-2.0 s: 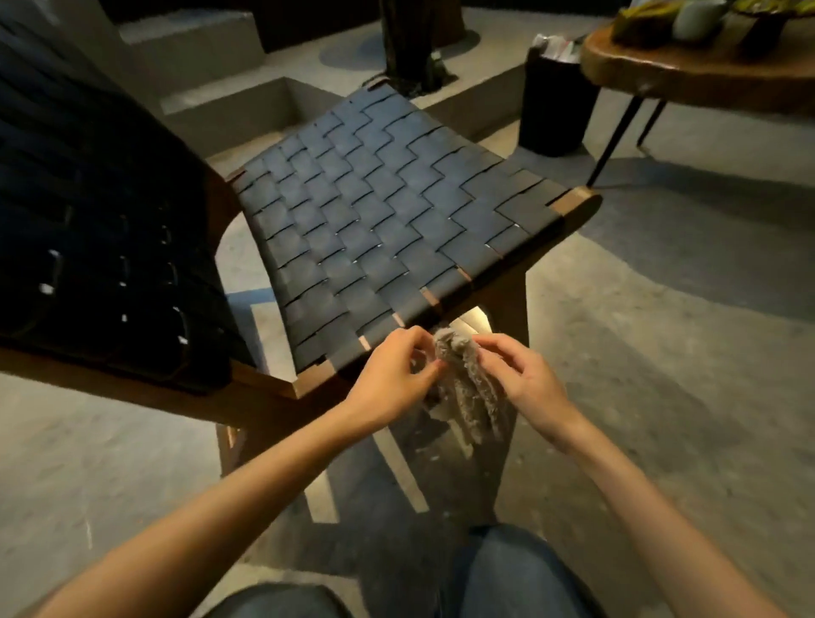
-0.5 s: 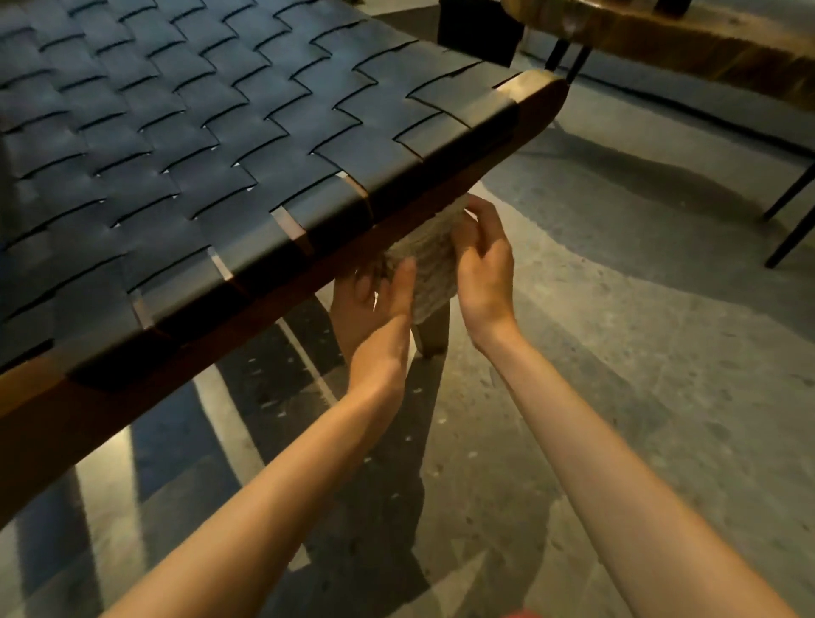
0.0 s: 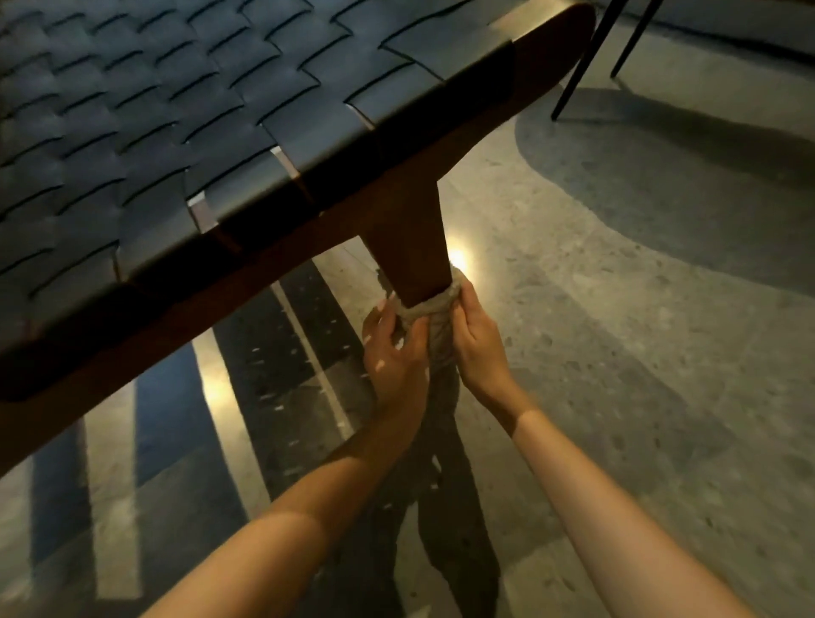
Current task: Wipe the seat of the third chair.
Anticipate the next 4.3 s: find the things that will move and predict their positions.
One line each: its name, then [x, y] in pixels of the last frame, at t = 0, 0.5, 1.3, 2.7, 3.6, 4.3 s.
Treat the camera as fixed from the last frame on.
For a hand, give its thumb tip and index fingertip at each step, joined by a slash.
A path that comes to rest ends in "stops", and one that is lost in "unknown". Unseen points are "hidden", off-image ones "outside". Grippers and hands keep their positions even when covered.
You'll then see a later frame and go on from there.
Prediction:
gray cleaning cloth: [430, 319] [441, 330] [518, 296] [140, 366] outside outside
left hand: [420, 314]/[402, 293] [427, 320]/[431, 315] [442, 339]/[433, 315] outside outside unknown
right hand: [452, 294]/[444, 262] [443, 297]/[435, 269] [560, 213]/[564, 218] [130, 399]/[113, 369] outside outside

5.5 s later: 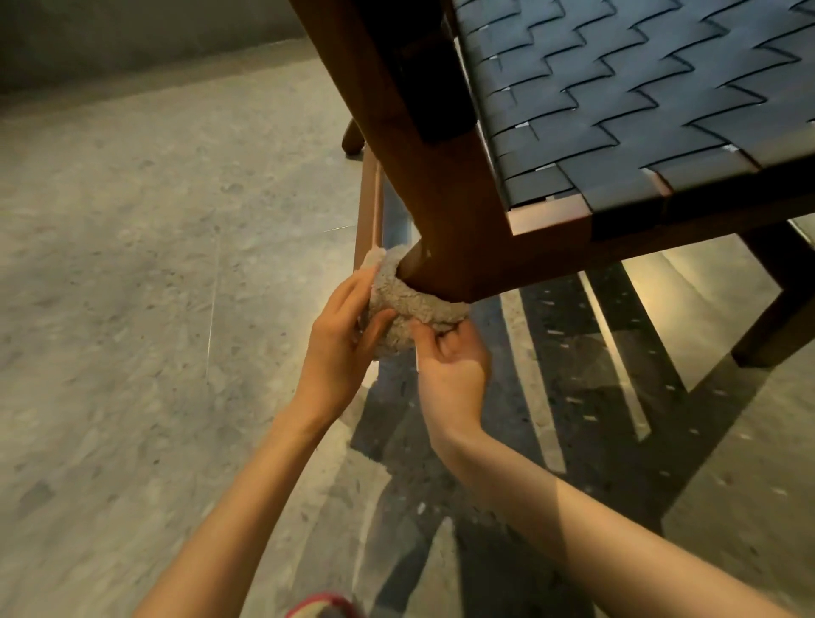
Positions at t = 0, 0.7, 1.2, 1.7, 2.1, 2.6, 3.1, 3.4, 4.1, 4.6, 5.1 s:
gray cleaning cloth: [407, 303] [335, 369] [422, 295] [349, 359] [328, 383] [441, 385] [456, 345] [452, 335] [782, 252] outside outside
left hand: [393, 307]/[378, 261] [324, 372]/[321, 337] [410, 296]/[384, 250] [334, 358]/[330, 323] [314, 380]/[302, 351] [419, 396]/[421, 379] [437, 366]/[418, 361] [434, 371]/[426, 348] [735, 297]/[709, 260] outside [800, 338]/[799, 317]
right hand: [413, 321]/[425, 303] [347, 381]/[354, 390] [436, 314]/[442, 309] [366, 369]/[360, 361] [348, 388]/[350, 389] [449, 371]/[468, 359] [479, 327]/[508, 305] [479, 321]/[499, 297] outside outside outside

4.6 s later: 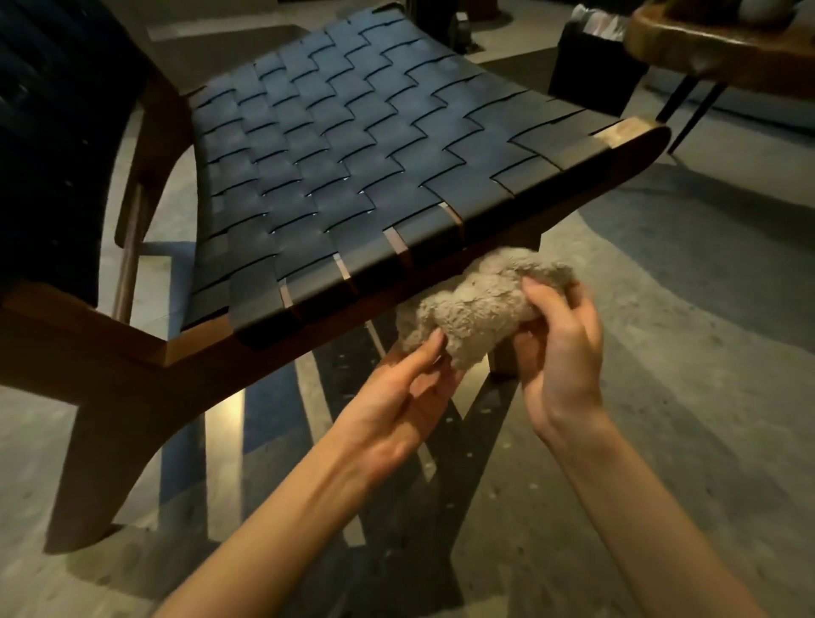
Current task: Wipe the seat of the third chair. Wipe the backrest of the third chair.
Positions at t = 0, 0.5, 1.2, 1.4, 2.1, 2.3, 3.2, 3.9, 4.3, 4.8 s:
gray cleaning cloth: [478, 306] [507, 356] hidden hidden hidden hidden hidden hidden hidden hidden
left hand: [442, 341]/[454, 323] [462, 379]/[464, 359] unknown
right hand: [523, 278]/[532, 263] [541, 319]/[555, 311] unknown

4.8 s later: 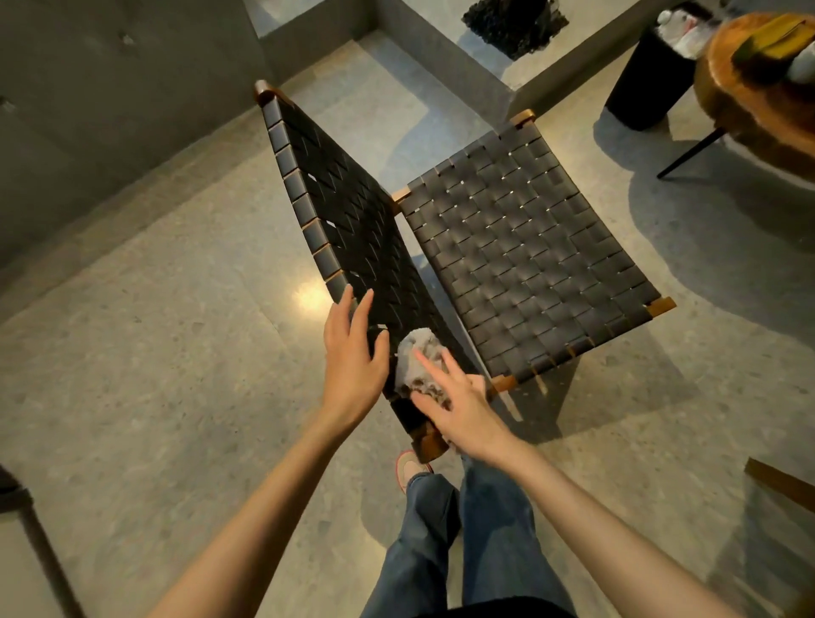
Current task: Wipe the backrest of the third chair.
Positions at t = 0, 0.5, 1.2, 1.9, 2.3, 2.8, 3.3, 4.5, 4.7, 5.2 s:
gray cleaning cloth: [420, 361] [430, 350] [463, 353] [427, 358] [441, 337] [445, 335] [395, 301] [366, 252] [396, 261] [400, 270]
left hand: [384, 326]/[368, 287] [388, 318]/[348, 280] [377, 307]/[351, 269] [360, 299]/[336, 269] [364, 285]/[332, 252] [353, 276]/[326, 244] [346, 273]/[323, 246] [333, 257]/[315, 232] [330, 233]/[303, 207] [326, 228]/[303, 204]
right hand: [410, 391]/[414, 343] [422, 355]/[444, 341] [458, 350]/[474, 351] [418, 383]/[414, 354] [437, 342]/[450, 328] [443, 326]/[447, 335] [384, 319]/[386, 288] [357, 269]/[354, 240] [390, 276]/[391, 247] [400, 269]/[396, 255]

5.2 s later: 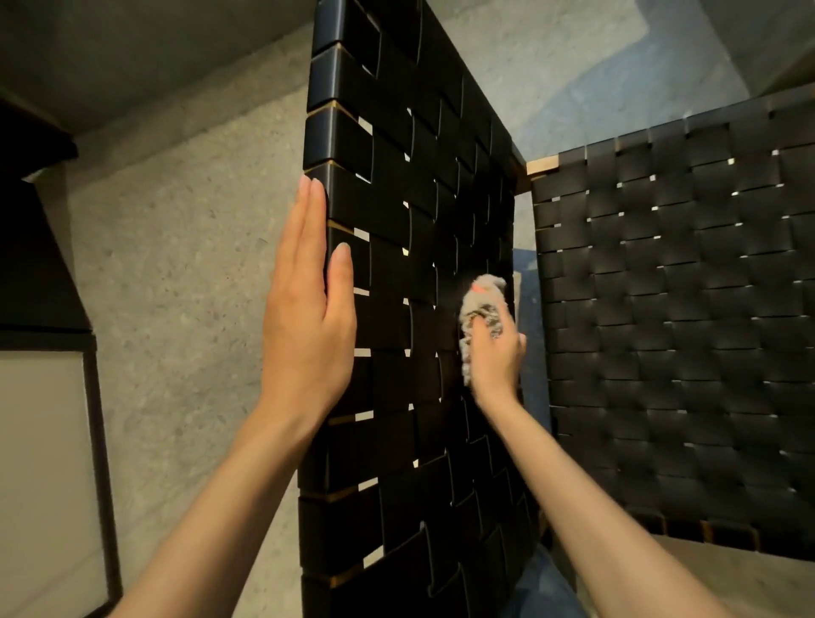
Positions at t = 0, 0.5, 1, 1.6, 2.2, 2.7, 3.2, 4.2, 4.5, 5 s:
gray cleaning cloth: [481, 313] [445, 234] [477, 264] [358, 204] [389, 600] outside [338, 593] outside outside [329, 269]
left hand: [340, 248]/[312, 183] [339, 249]/[316, 182] [335, 245]/[315, 183] [323, 259]/[308, 204] outside/[309, 532] outside [193, 256]/[237, 178] outside outside [270, 104]/[343, 73]
right hand: [481, 313]/[484, 285] [426, 262]/[444, 218] [477, 257]/[473, 247] [341, 238]/[329, 175] [371, 607]/[380, 539] outside [316, 607]/[367, 501] outside outside [285, 322]/[343, 240]

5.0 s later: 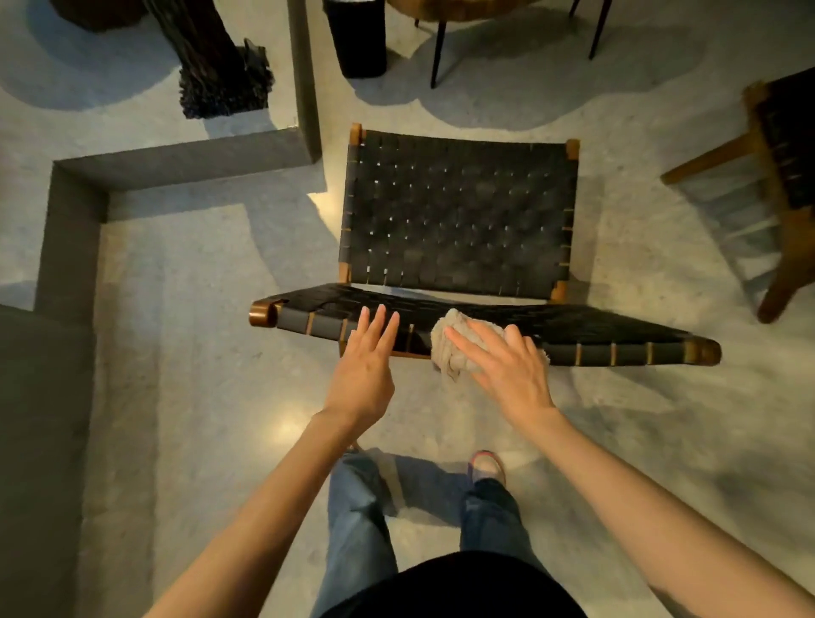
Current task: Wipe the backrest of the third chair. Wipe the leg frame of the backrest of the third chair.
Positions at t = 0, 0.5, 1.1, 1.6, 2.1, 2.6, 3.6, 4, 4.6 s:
gray cleaning cloth: [466, 344] [702, 350] [693, 347] [685, 442] [708, 523] [683, 509] [580, 392] [673, 380] [695, 342]
left hand: [381, 355]/[393, 303] [602, 374]/[617, 330] [590, 384]/[619, 335] [662, 449]/[637, 401] [673, 552]/[674, 524] [674, 495]/[671, 484] [560, 367]/[569, 359] [625, 366]/[624, 355] [664, 359]/[654, 351]
right hand: [488, 379]/[457, 328] [705, 381]/[694, 335] [703, 349]/[707, 324] [681, 449]/[704, 405] [719, 527]/[756, 521] [702, 506]/[722, 508] [587, 385]/[593, 385] [690, 383]/[698, 386] [696, 352]/[729, 333]

